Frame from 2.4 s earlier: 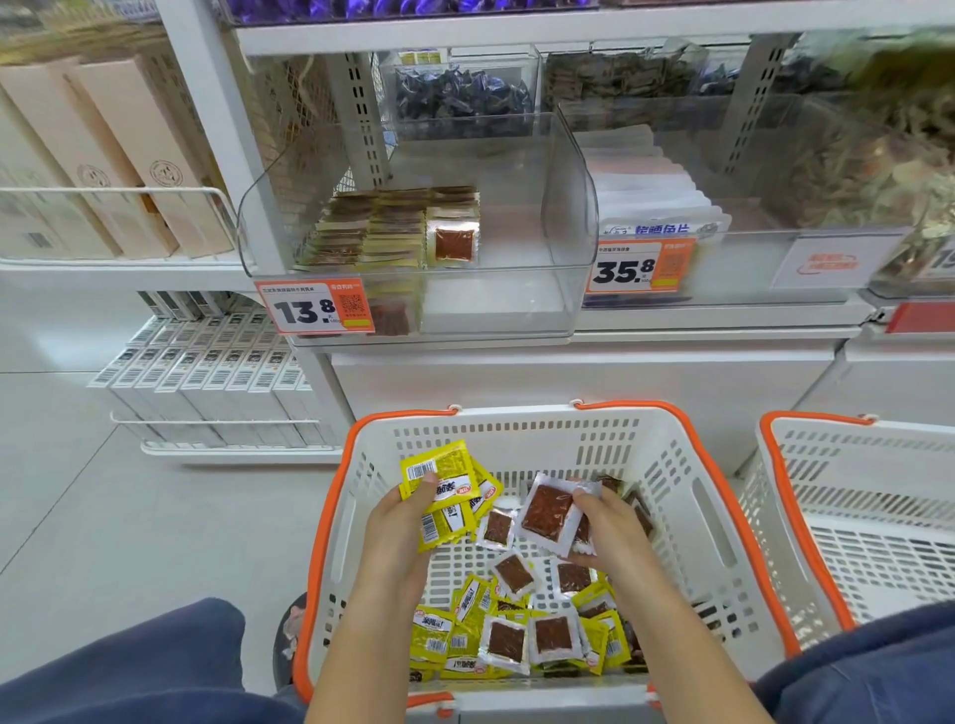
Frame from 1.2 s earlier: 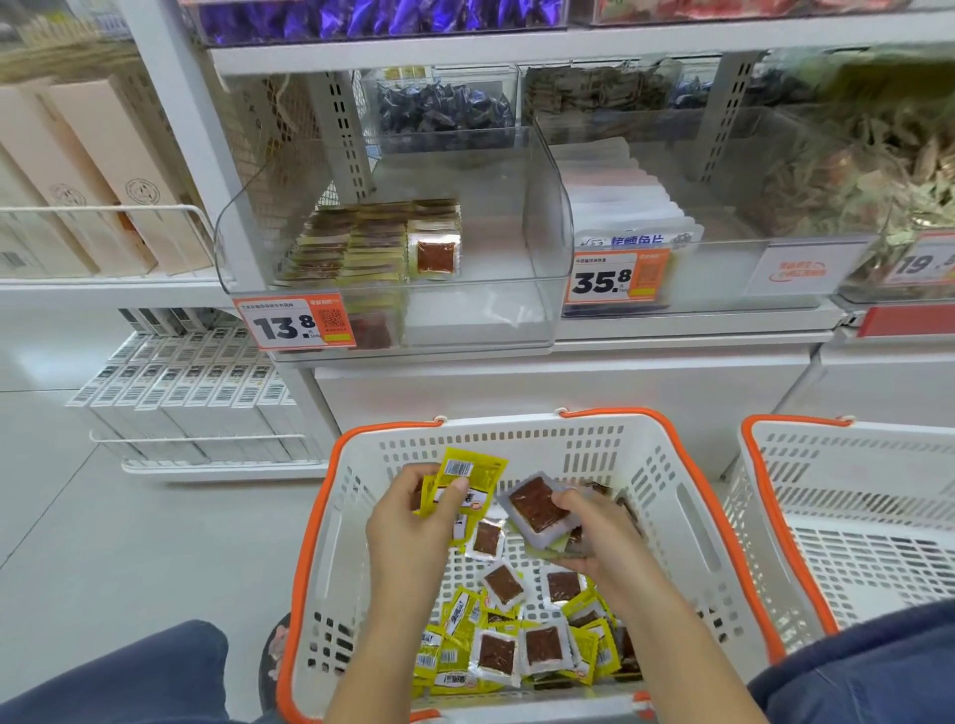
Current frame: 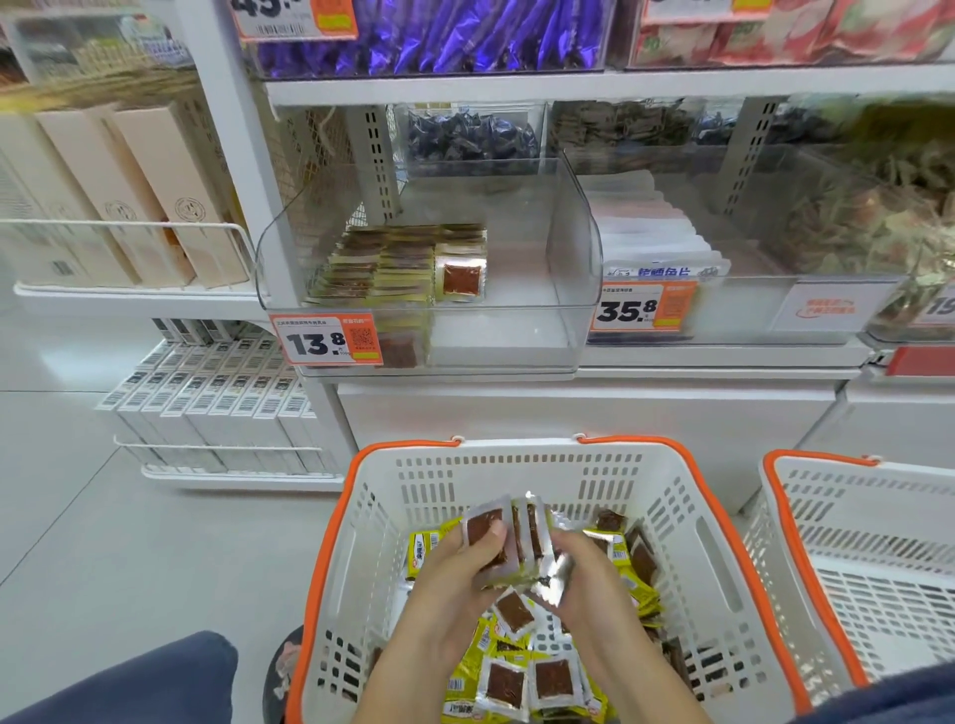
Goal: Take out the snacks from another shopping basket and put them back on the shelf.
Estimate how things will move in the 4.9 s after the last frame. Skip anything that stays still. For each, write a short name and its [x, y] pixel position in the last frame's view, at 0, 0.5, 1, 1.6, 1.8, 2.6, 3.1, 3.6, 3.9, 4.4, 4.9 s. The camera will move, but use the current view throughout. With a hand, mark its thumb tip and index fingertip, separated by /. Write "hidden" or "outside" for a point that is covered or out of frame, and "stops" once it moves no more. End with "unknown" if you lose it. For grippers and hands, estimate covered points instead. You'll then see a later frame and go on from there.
stack of yellow and clear snack packets: [510, 540] [511, 541] [511, 540] [483, 459] [458, 296] [475, 295] [465, 291] stops
left hand: [507, 531]/[517, 519] [492, 532]/[498, 506] [489, 531]/[501, 518] [474, 453]/[499, 458] [448, 300]/[475, 304] [372, 286]/[369, 325] [367, 284]/[372, 322] [369, 274]/[369, 283] [463, 365]/[471, 359] [426, 657]/[409, 626] [503, 668]/[481, 635]
right hand: [534, 531]/[519, 526] [530, 534]/[548, 558] [543, 530]/[523, 519] [475, 456]/[472, 441] [424, 313]/[445, 296] [474, 312]/[501, 275] [468, 301]/[493, 282] [473, 246]/[486, 241] [490, 317]/[474, 315] [594, 655]/[606, 619] [549, 692]/[576, 673]

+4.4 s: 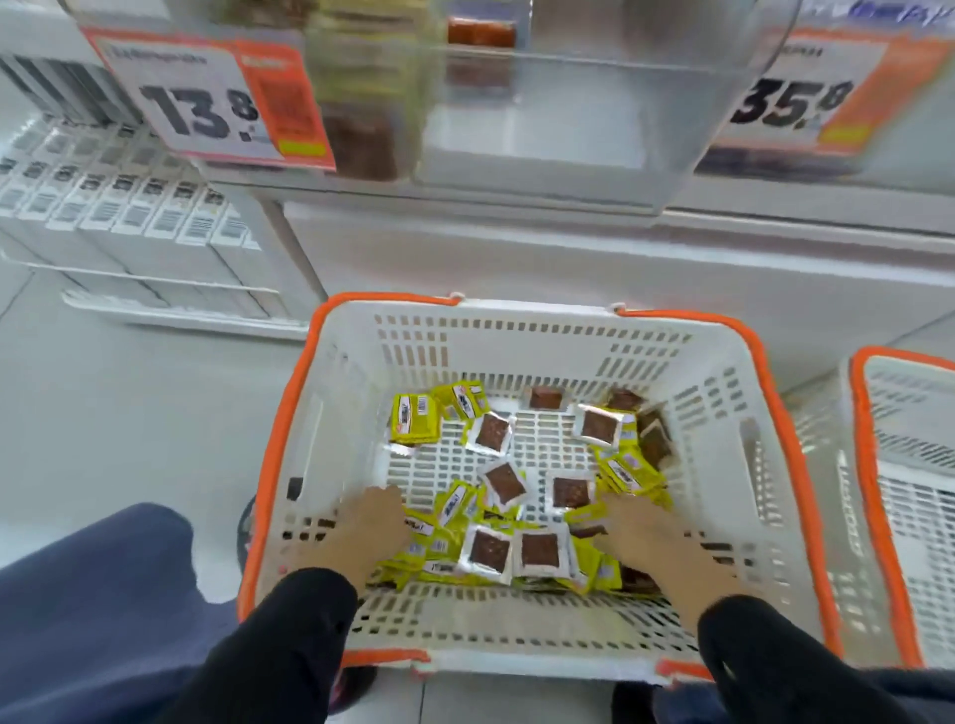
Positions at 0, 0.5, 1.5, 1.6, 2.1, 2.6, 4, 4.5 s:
stack of yellow and clear snack packets: hidden [510, 554] [503, 452] [497, 453] [491, 490] [502, 475] [538, 470] [524, 462]
left hand: [409, 524]/[392, 489] [490, 540]/[469, 504] [474, 408]/[491, 415] [453, 420]/[473, 421] [485, 427]/[488, 446] [463, 435]/[478, 432] [502, 455]/[490, 422] [501, 456]/[471, 414]
right hand: [588, 538]/[604, 500] [536, 567]/[566, 552] [532, 459]/[513, 437] [536, 465]/[520, 431] [477, 529]/[488, 429] [527, 506]/[519, 434] [565, 462]/[575, 424] [605, 466]/[591, 440]

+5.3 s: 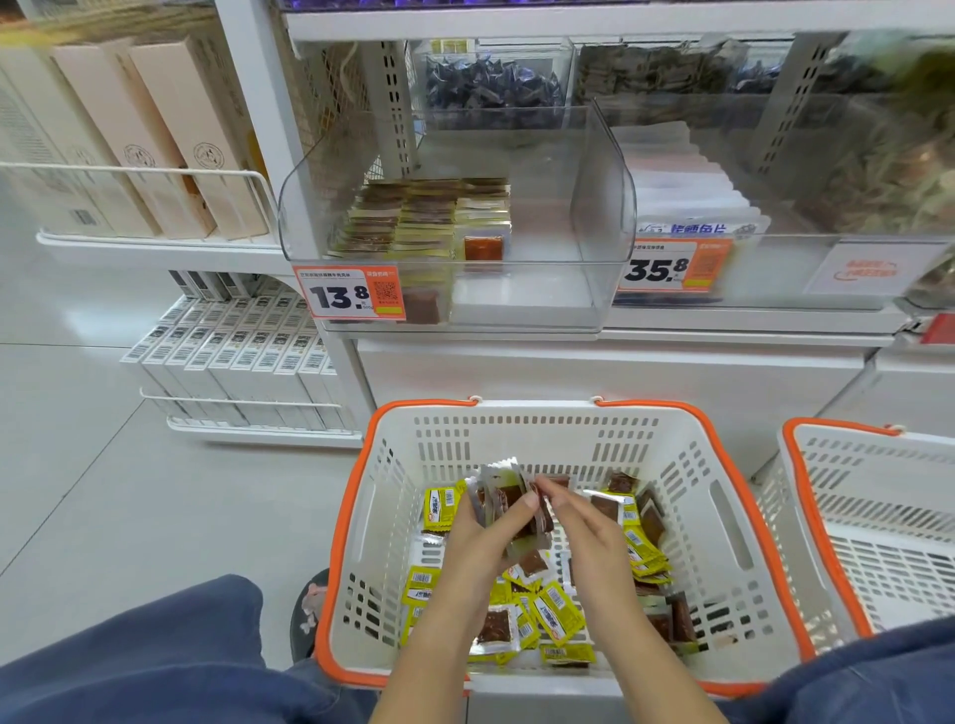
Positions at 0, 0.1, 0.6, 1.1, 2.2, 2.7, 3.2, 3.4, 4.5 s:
stack of yellow and clear snack packets: [510, 503] [516, 505] [525, 509] [528, 510] [505, 483] [518, 234] [488, 260] [489, 257] [480, 269]
left hand: [536, 502]/[524, 479] [533, 507]/[523, 480] [501, 468]/[493, 456] [545, 486]/[530, 475] [509, 454]/[496, 453] [540, 179]/[518, 171] [410, 233]/[403, 258] [405, 233]/[400, 257] [488, 364]/[495, 343]
right hand: [550, 502]/[532, 481] [550, 509]/[535, 482] [546, 510]/[539, 484] [529, 500]/[511, 493] [526, 454]/[520, 439] [482, 268]/[501, 221] [484, 286]/[492, 271] [483, 283]/[510, 257] [536, 373]/[532, 381]

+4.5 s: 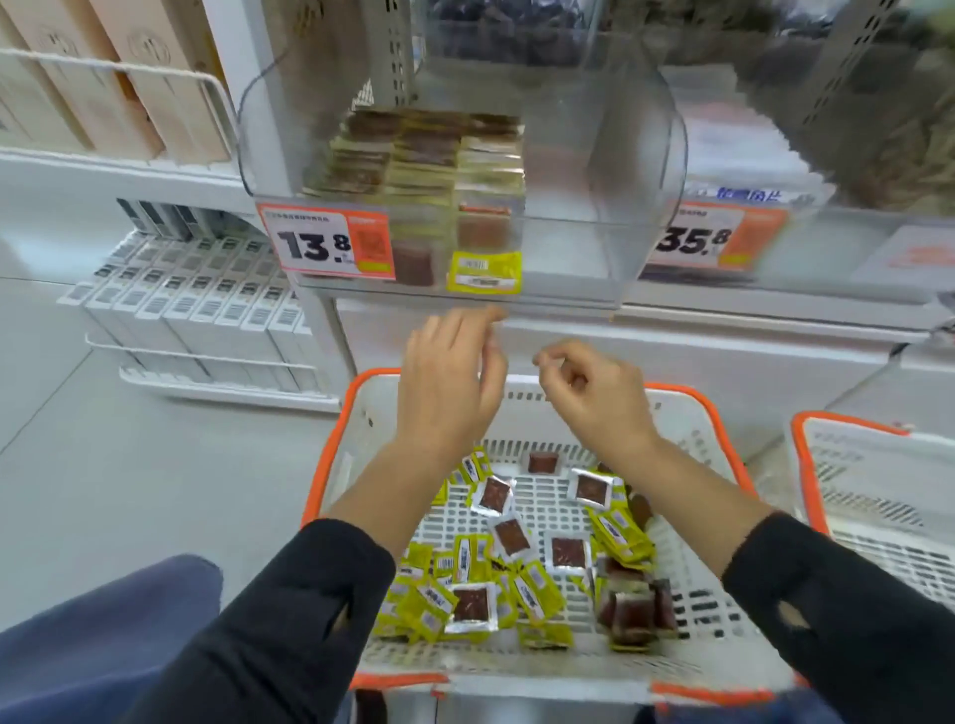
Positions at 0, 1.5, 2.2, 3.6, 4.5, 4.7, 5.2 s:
stack of yellow and clear snack packets: hidden [536, 576] [558, 550] [578, 511] [527, 495] [532, 497] [551, 509]
left hand: [491, 339]/[500, 315] [516, 578]/[498, 546] [511, 586]/[500, 580] [532, 534]/[565, 521] [488, 478]/[490, 474] [486, 487]/[489, 479] [530, 512]/[512, 493]
right hand: [546, 353]/[539, 361] [545, 579]/[558, 548] [565, 531]/[572, 523] [580, 497]/[569, 489] [561, 513]/[555, 479] [564, 501]/[573, 471] [573, 504]/[574, 480]

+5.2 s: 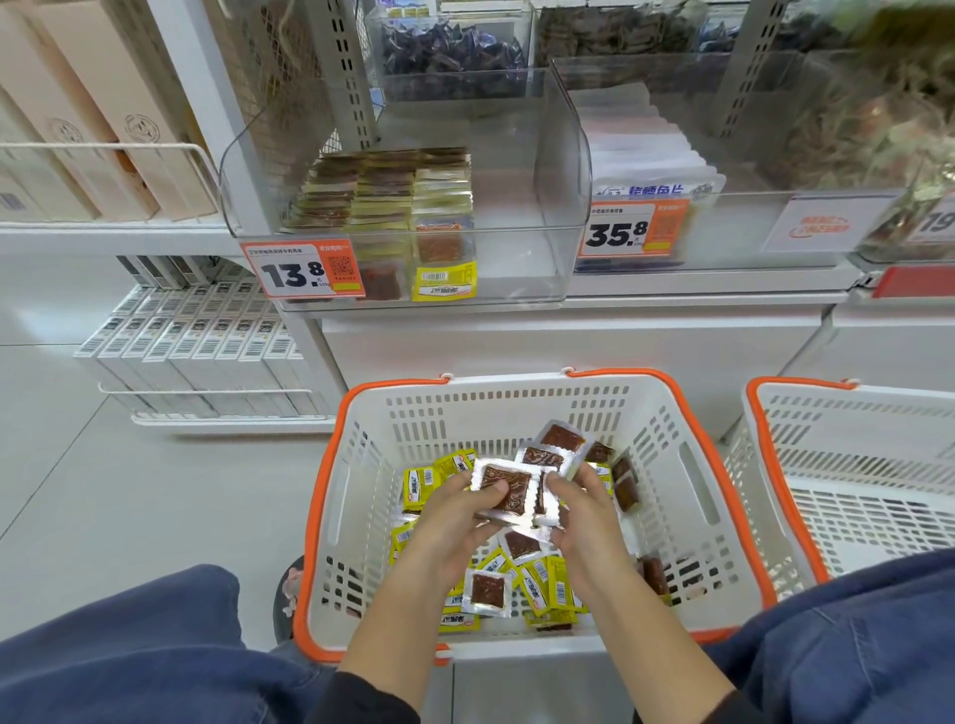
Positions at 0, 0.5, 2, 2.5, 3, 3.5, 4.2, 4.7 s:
stack of yellow and clear snack packets: [527, 484] [534, 488] [526, 495] [505, 473] [487, 462] [506, 196] [509, 193] [502, 228]
single yellow snack packet: [445, 281] [445, 281] [445, 281] [445, 281] [445, 281] [445, 281] [447, 271] [449, 237]
left hand: [507, 487]/[493, 476] [519, 501]/[516, 489] [519, 514]/[523, 479] [496, 485]/[499, 462] [478, 427]/[484, 406] [410, 132]/[426, 148] [454, 281]/[439, 275] [441, 251]/[426, 255]
right hand: [545, 475]/[546, 455] [553, 470]/[555, 458] [549, 466]/[538, 457] [542, 456]/[525, 464] [481, 477]/[470, 424] [481, 213]/[493, 170] [496, 192]/[497, 153] [508, 229]/[504, 208]

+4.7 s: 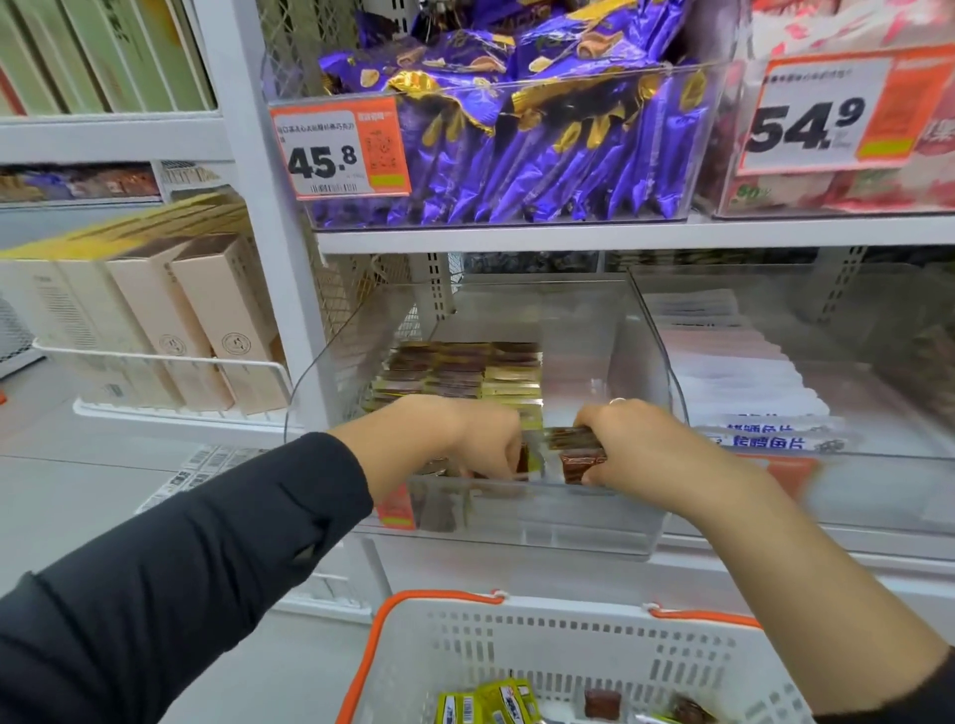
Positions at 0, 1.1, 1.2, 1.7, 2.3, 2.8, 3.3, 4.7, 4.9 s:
stack of yellow and clear snack packets: [575, 454] [509, 503] stops
left hand: [504, 477]/[487, 485] [427, 419]/[437, 408] [420, 414]/[436, 407] outside outside outside outside outside outside
right hand: [583, 468]/[579, 438] [509, 459]/[546, 435] [527, 422]/[543, 418] outside outside outside outside outside outside

